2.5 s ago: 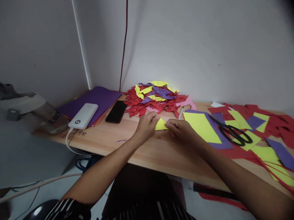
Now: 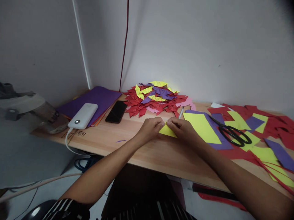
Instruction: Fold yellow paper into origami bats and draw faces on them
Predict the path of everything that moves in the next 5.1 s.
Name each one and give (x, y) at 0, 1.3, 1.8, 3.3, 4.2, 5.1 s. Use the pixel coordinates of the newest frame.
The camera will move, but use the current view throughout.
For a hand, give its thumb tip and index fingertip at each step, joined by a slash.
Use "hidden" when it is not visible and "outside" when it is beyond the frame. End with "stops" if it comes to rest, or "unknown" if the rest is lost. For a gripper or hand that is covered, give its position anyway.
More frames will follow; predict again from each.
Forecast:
folded yellow paper: (167, 131) (171, 125) (170, 122) (171, 125) (160, 120) (160, 123)
right hand: (168, 123)/(172, 130) (177, 113)/(173, 124) (176, 115)/(169, 118) (171, 121)/(172, 123) (165, 126)/(160, 124) (164, 129)/(161, 130)

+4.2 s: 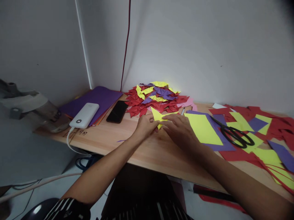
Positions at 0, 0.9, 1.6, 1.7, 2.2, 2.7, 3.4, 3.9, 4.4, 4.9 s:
folded yellow paper: (160, 120) (160, 123) (159, 124) (160, 125) (159, 129) stops
right hand: (166, 127)/(161, 124) (164, 129)/(162, 130) (164, 127)/(166, 129) (164, 126)/(166, 129) (164, 129)/(166, 133) (166, 128)/(168, 132) (166, 129)/(168, 134) (166, 128)/(168, 133) stops

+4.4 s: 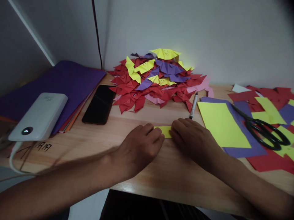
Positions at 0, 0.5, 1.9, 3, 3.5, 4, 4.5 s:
left hand: (156, 138)/(159, 141) (157, 140)/(161, 138) (152, 146)/(157, 142) (153, 152)/(160, 142) (153, 155)/(160, 143) (154, 157)/(155, 141) (156, 154)/(158, 142)
right hand: (174, 129)/(176, 136) (180, 131)/(174, 132) (164, 161)/(160, 138) (159, 162)/(160, 137) (166, 154)/(174, 132) (166, 158)/(169, 133) (176, 148)/(172, 143)

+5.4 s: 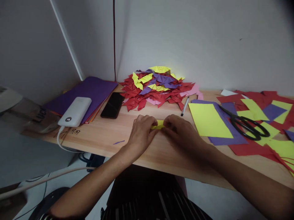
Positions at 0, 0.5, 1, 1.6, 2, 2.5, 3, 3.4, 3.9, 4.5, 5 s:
left hand: (157, 130)/(157, 127) (157, 131)/(157, 133) (157, 135)/(160, 134) (158, 137)/(162, 138) (158, 138)/(162, 138) (159, 138)/(163, 137) (159, 139)/(163, 137) (159, 139)/(164, 137) (156, 139)/(162, 137) (157, 138)/(162, 138) (156, 135)/(158, 128)
right hand: (165, 127)/(166, 128) (165, 132)/(164, 133) (164, 131)/(165, 134) (165, 132)/(167, 135) (166, 132)/(168, 135) (169, 134)/(166, 133) (172, 132)/(166, 131) (175, 141)/(163, 135) (174, 146)/(166, 137) (170, 146)/(164, 137) (169, 136)/(164, 135)

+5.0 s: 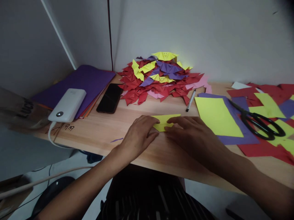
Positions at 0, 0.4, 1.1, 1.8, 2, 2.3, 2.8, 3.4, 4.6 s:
folded yellow paper: (163, 122) (162, 121) (162, 128) (161, 128) (161, 127) (161, 127) (162, 128) (162, 127) (161, 129)
left hand: (158, 133)/(160, 125) (156, 129)/(161, 124) (155, 136)/(161, 131) (156, 135)/(160, 130) (155, 135)/(160, 130) (155, 134)/(160, 129) (154, 136)/(160, 130) (156, 143)/(161, 133) (164, 149)/(165, 131)
right hand: (172, 134)/(167, 133) (170, 127)/(166, 128) (170, 125)/(172, 132) (170, 124)/(172, 129) (171, 125)/(172, 129) (172, 125)/(171, 128) (171, 124)/(169, 125) (157, 151)/(154, 127) (168, 150)/(167, 130)

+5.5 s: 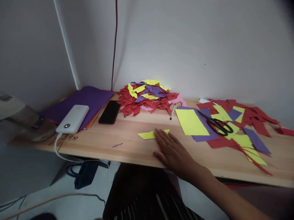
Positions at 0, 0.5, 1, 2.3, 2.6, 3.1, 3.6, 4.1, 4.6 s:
folded yellow paper: (153, 134) (154, 133) (153, 134) (156, 137) (157, 154) (165, 141) (159, 122) (157, 118) (157, 121)
right hand: (155, 152)/(154, 134) (155, 152)/(155, 133) (157, 151)/(155, 135) (161, 154)/(160, 137) (161, 174)/(158, 151) (167, 138)/(167, 141) (167, 111)/(164, 113) (162, 116)/(158, 118) (161, 122)/(159, 123)

